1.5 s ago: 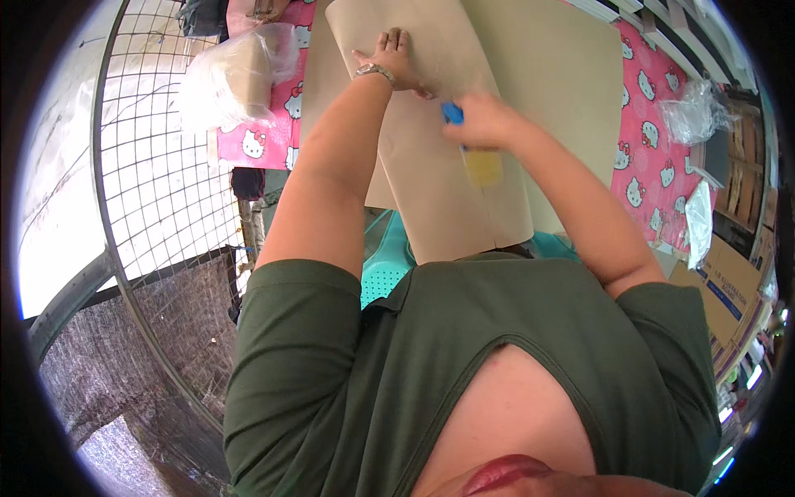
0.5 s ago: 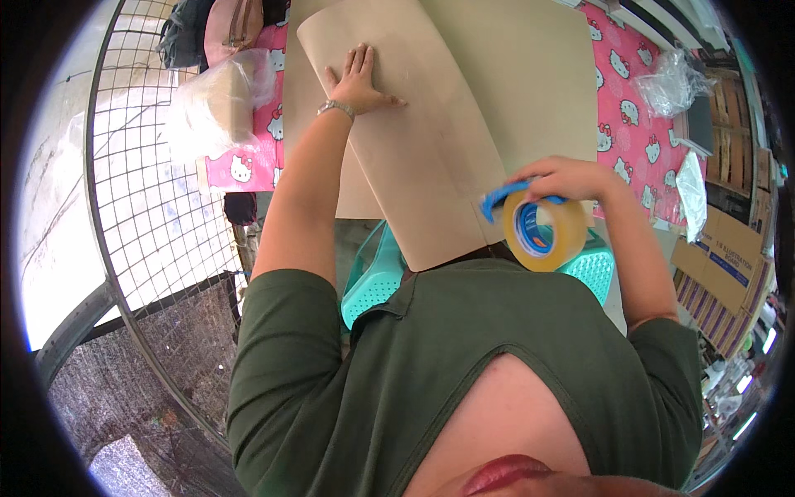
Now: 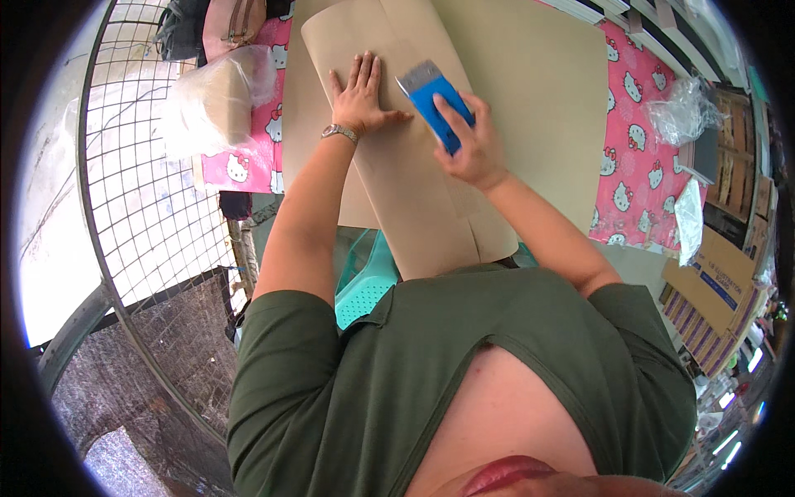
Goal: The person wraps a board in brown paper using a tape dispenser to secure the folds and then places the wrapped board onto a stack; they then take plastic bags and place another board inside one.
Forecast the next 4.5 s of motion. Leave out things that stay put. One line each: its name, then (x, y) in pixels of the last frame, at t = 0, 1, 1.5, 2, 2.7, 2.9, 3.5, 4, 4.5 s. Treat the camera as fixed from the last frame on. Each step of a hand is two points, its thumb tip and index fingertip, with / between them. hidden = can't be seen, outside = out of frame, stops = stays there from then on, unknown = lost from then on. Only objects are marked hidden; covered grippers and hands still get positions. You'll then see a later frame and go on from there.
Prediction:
board wrapped in brown paper: (405, 122) (405, 122) (405, 122) (405, 122) (404, 111) (386, 99) (392, 99) (389, 95) (408, 96)
blue tape dispenser with tape roll: (441, 109) (469, 218) (595, 194) stops
left hand: (407, 115)/(376, 58) (381, 83)/(370, 55) (468, 190)/(462, 150) (378, 187)/(348, 178) (355, 142)/(356, 148) (348, 130)/(346, 138) (392, 183)/(354, 165) (480, 143)/(479, 116) (470, 128)/(470, 114)
right hand: (443, 142)/(439, 100) (473, 243)/(467, 216) (573, 196)/(583, 181) (520, 177)/(534, 164) (427, 108)/(463, 94) (412, 93)/(443, 68) (497, 206)/(493, 151) (390, 213)/(399, 185) (485, 195)/(485, 175)

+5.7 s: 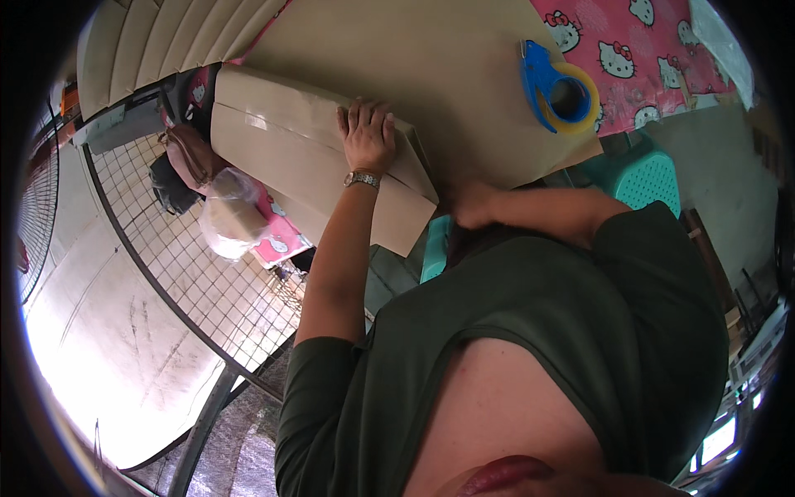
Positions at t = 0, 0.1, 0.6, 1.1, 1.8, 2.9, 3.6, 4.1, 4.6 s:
board wrapped in brown paper: (311, 143) (312, 137) (310, 141) (313, 142) (311, 156) (309, 146) (301, 131) (306, 121) (297, 129)
left hand: (391, 117)/(386, 104) (393, 112)/(387, 99) (388, 109)/(386, 97) (397, 111)/(392, 95) (373, 117)/(367, 99) (409, 207)/(398, 193) (400, 211)/(375, 197) (423, 196)/(387, 188) (443, 211)/(424, 188)
right hand: (460, 218)/(453, 205) (466, 236)/(456, 231) (399, 151)/(416, 150) (395, 140)/(408, 140) (408, 266)/(403, 238) (437, 155)/(426, 147) (431, 144)/(418, 135) (438, 147)/(420, 134) (456, 187)/(436, 170)

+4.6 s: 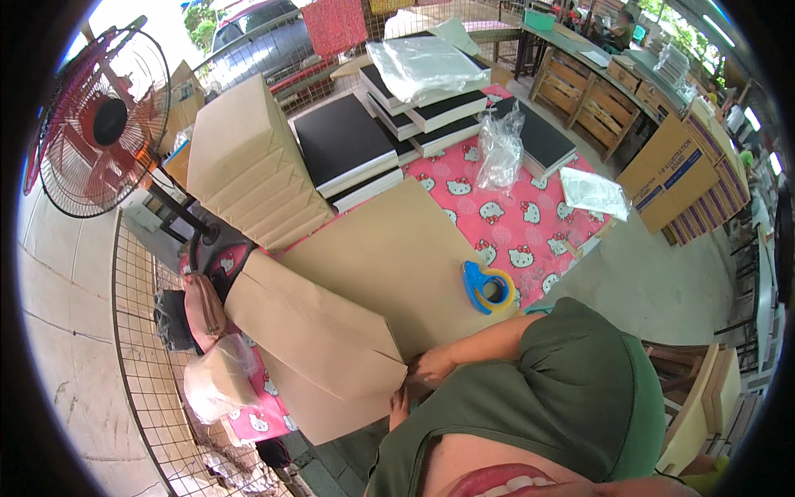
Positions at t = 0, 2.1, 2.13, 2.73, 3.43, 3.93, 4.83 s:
left hand: (418, 404)/(400, 389) (342, 382)/(348, 376) (343, 382)/(349, 377) (390, 377)/(399, 372) (346, 384)/(355, 378) (348, 395)/(340, 400) (373, 386)/(349, 360)
right hand: (427, 381)/(410, 372) (368, 324)/(382, 324) (369, 324)/(383, 325) (384, 355)/(393, 356) (369, 329)/(381, 333) (390, 345)/(399, 345) (382, 360)/(343, 342)

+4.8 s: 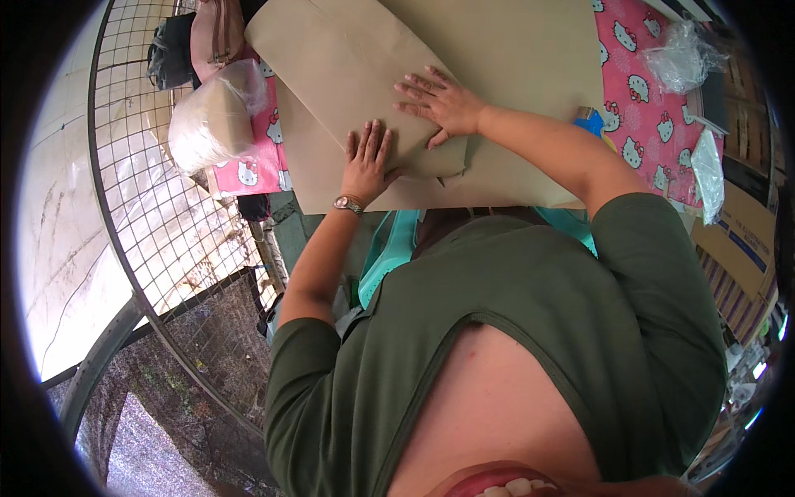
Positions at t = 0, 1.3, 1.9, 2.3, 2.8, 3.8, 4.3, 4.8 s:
board wrapped in brown paper: (354, 68) (366, 73) (371, 71) (366, 76) (379, 60) (353, 105) (360, 101) (363, 96)
left hand: (403, 169)/(390, 127) (401, 152)/(402, 118) (409, 158)/(398, 130) (404, 146)/(400, 146) (401, 146)/(399, 147) (364, 168)/(336, 169) (360, 165)/(338, 166) (363, 160)/(340, 165)
right hand: (432, 146)/(395, 103) (466, 123)/(483, 96) (411, 132)/(414, 143) (410, 171)/(407, 170) (456, 124)/(463, 124) (381, 141)/(384, 130) (383, 158)/(368, 136) (574, 137)/(578, 113)

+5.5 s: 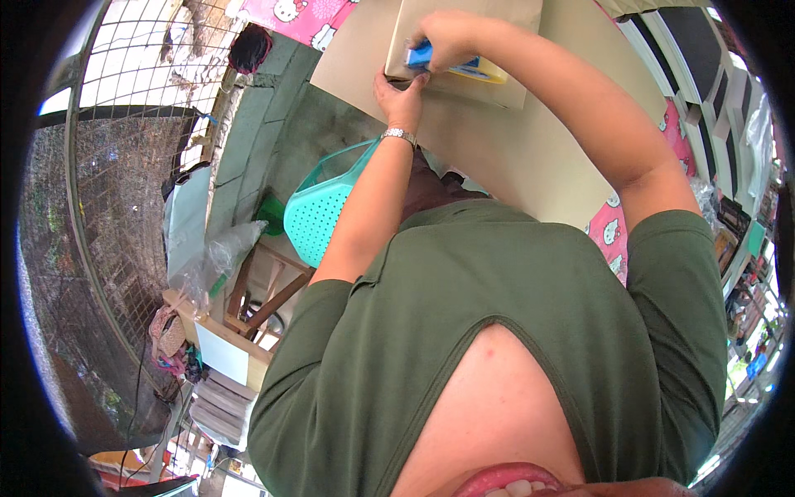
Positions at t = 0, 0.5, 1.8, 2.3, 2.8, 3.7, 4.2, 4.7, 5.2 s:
board wrapped in brown paper: (470, 25) (472, 34) (498, 86) (492, 84) (504, 55) (508, 54) (506, 51) (516, 48) (527, 43)
blue tape dispenser with tape roll: (453, 62) (552, 105) (615, 162) stops
left hand: (426, 76)/(388, 66) (442, 80)/(421, 52) (520, 150)/(522, 163) (443, 29)/(419, 29) (456, 53)/(447, 40) (473, 37)/(458, 22) (438, 84)/(429, 68) (443, 127)/(432, 104) (472, 108)/(486, 111)
right hand: (443, 74)/(418, 49) (556, 115)/(546, 100) (551, 70)/(575, 60) (533, 125)/(522, 124) (533, 108)/(553, 91) (570, 79)/(574, 73) (528, 166)/(554, 138) (509, 146)/(541, 135) (493, 137)/(517, 118)

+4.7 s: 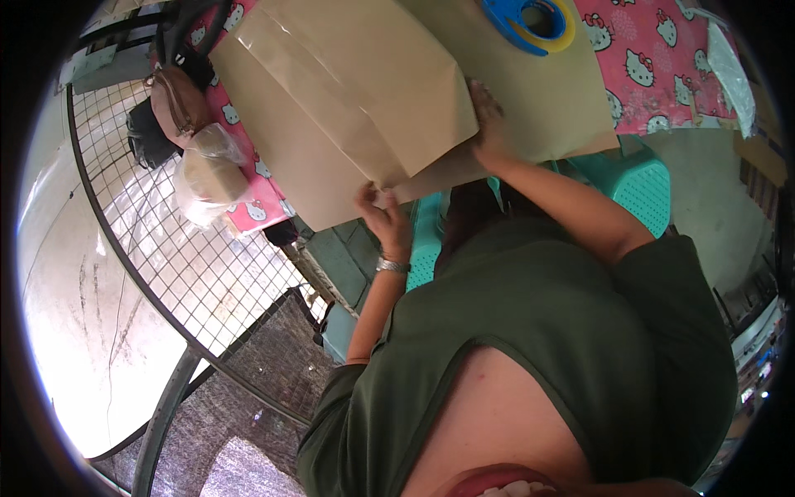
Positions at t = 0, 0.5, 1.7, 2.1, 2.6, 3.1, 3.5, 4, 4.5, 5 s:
board wrapped in brown paper: (350, 72) (344, 65) (342, 49) (343, 47) (340, 52) (342, 51) (340, 50) (338, 66) (354, 74) (366, 76)
left hand: (393, 188)/(377, 174) (382, 164)/(395, 146) (430, 37)/(412, 13) (424, 35)/(414, 12) (416, 34)/(416, 12) (427, 33)/(418, 14) (433, 33)/(424, 10) (431, 33)/(415, 15) (331, 79)/(345, 76) (411, 150)/(402, 134)
right hand: (458, 125)/(465, 84) (441, 133)/(433, 100) (458, 122)/(443, 113) (442, 86)/(443, 98) (427, 88)/(440, 95) (429, 158)/(437, 164) (457, 115)/(453, 110) (387, 211)/(385, 187) (404, 158)/(395, 142) (452, 171)/(437, 162)

